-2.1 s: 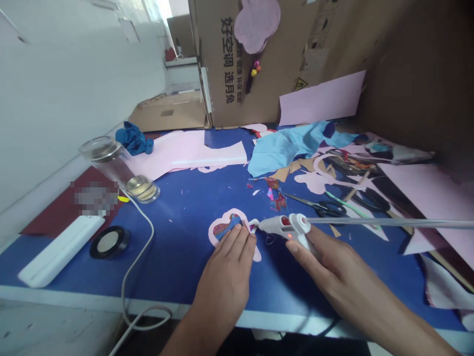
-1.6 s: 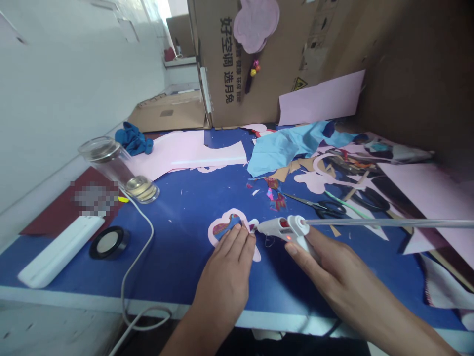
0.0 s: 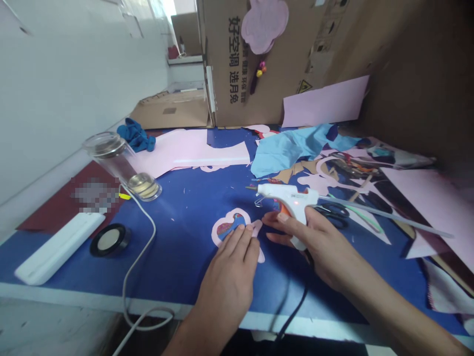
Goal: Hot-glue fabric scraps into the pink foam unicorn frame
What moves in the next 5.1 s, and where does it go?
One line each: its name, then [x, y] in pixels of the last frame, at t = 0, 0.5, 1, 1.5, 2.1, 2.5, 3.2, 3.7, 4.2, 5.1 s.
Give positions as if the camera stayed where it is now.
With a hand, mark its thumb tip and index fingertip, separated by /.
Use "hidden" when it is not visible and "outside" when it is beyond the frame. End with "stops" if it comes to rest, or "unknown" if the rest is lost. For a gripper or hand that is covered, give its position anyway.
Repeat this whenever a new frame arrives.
white hot glue gun: [295, 203] [289, 205] [290, 205] [287, 205] [283, 202] [286, 199] [286, 201] [293, 202] [338, 222] [333, 231]
left hand: [243, 258]/[258, 240] [243, 258]/[258, 239] [243, 258]/[258, 239] [243, 258]/[257, 241] [244, 258]/[258, 242] [244, 258]/[258, 240] [245, 257]/[258, 241] [243, 257]/[258, 241] [229, 247]/[242, 229] [216, 214]/[216, 207]
right hand: [276, 210]/[275, 213] [274, 212]/[271, 216] [273, 215]/[269, 220] [271, 213]/[271, 220] [268, 209]/[269, 214] [266, 209]/[267, 214] [269, 211]/[270, 217] [274, 213]/[275, 215] [314, 229]/[304, 232] [315, 244]/[304, 246]

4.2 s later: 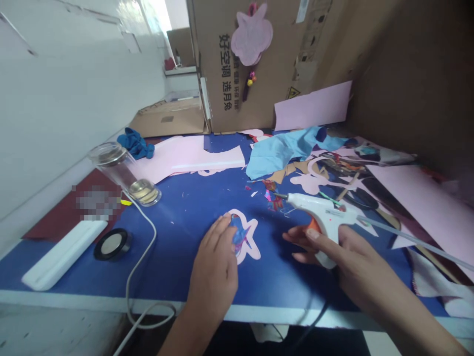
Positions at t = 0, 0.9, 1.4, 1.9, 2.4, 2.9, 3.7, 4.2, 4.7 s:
white hot glue gun: [324, 217] [320, 226] [327, 227] [328, 227] [325, 226] [322, 225] [321, 228] [319, 225] [315, 226]
pink foam unicorn frame with fabric: [236, 236] [233, 236] [234, 240] [246, 254] [251, 264] [250, 264] [260, 274] [247, 254] [247, 253]
left hand: [226, 245]/[238, 228] [214, 215]/[213, 209] [233, 208]/[230, 214] [239, 230]/[234, 228] [233, 232]/[236, 221] [228, 226]/[239, 228] [249, 261]/[265, 249] [244, 259]/[249, 238] [246, 258]/[252, 238]
right hand: [303, 224]/[295, 229] [304, 238]/[296, 241] [309, 239]/[300, 243] [311, 242]/[303, 243] [308, 241]/[301, 241] [301, 240]/[297, 240] [304, 241]/[293, 240] [302, 239]/[291, 239] [297, 237]/[287, 238]

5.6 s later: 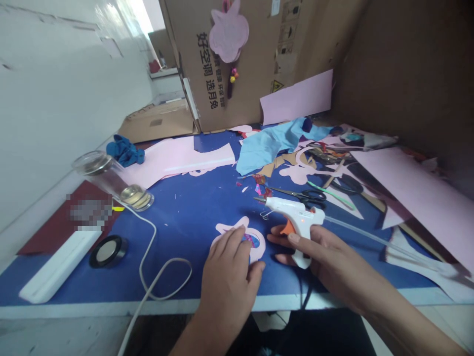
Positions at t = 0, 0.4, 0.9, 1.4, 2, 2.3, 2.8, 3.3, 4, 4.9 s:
white hot glue gun: [300, 217] [300, 218] [297, 219] [292, 218] [292, 217] [291, 218] [285, 217] [301, 216] [292, 231] [285, 230]
left hand: [253, 258]/[256, 247] [254, 256]/[255, 242] [244, 251]/[253, 251] [236, 252]/[251, 249] [238, 256]/[254, 250] [254, 255]/[255, 245] [251, 253]/[255, 240] [243, 248]/[252, 254] stops
right hand: [283, 229]/[279, 231] [284, 231]/[280, 233] [282, 232]/[278, 234] [277, 229]/[272, 232] [277, 229]/[274, 235] [277, 229]/[276, 236] [272, 229]/[272, 240] [285, 225]/[278, 230] [287, 246]/[288, 251] [279, 242]/[293, 261]

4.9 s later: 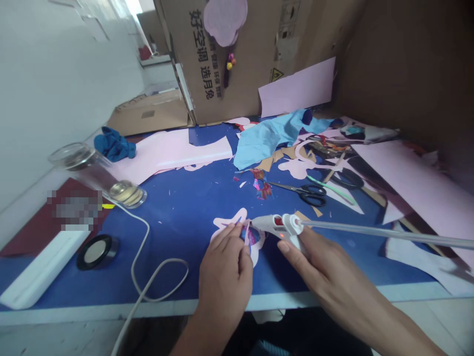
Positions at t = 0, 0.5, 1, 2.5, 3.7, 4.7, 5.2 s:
white hot glue gun: [285, 227] [286, 229] [290, 230] [282, 193] [277, 194] [287, 195] [272, 196]
right hand: [279, 240]/[293, 259] [281, 242]/[296, 262] [286, 246]/[295, 261] [267, 198]/[264, 204] [262, 202]/[260, 207] [268, 201]/[263, 203] [258, 201]/[259, 206]

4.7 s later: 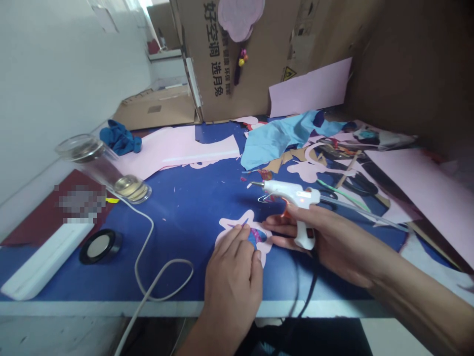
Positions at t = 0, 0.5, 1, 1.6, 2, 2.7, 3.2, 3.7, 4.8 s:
white hot glue gun: [298, 199] [284, 199] [301, 203] [308, 212] [293, 198] [282, 195] [272, 196] [297, 189] [338, 224]
left hand: [251, 252]/[260, 255] [251, 251]/[261, 252] [250, 251]/[260, 253] [250, 251]/[260, 253] [250, 252]/[259, 256] [246, 251]/[256, 252] [246, 251]/[257, 253] [244, 253]/[256, 256] [232, 243]/[249, 230]
right hand: [279, 203]/[272, 206] [268, 203]/[268, 209] [284, 209]/[282, 214] [290, 217]/[290, 223] [273, 203]/[274, 207] [265, 202]/[265, 206] [260, 203]/[259, 208] [276, 197]/[276, 200] [317, 232]/[300, 241]

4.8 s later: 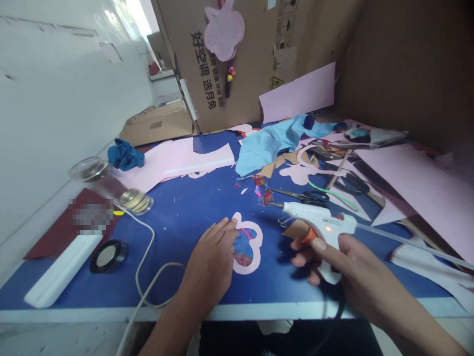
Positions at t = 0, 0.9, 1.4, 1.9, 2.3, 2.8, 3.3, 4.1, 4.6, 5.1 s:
white hot glue gun: [324, 225] [320, 227] [322, 227] [303, 217] [305, 230] [299, 228] [297, 227] [321, 240] [312, 251] [300, 244]
left hand: [227, 248]/[243, 235] [234, 250]/[251, 235] [229, 243]/[239, 234] [253, 268]/[255, 260] [247, 260]/[254, 256] [255, 264]/[256, 259] [259, 265]/[261, 254] [245, 247]/[255, 239] stops
right hand: [304, 234]/[292, 244] [299, 236]/[291, 246] [301, 236]/[291, 247] [285, 225]/[275, 231] [291, 237]/[277, 240] [285, 235]/[276, 240] [284, 234]/[274, 241] [308, 251]/[319, 285] [301, 267]/[306, 282] [292, 260]/[291, 269]

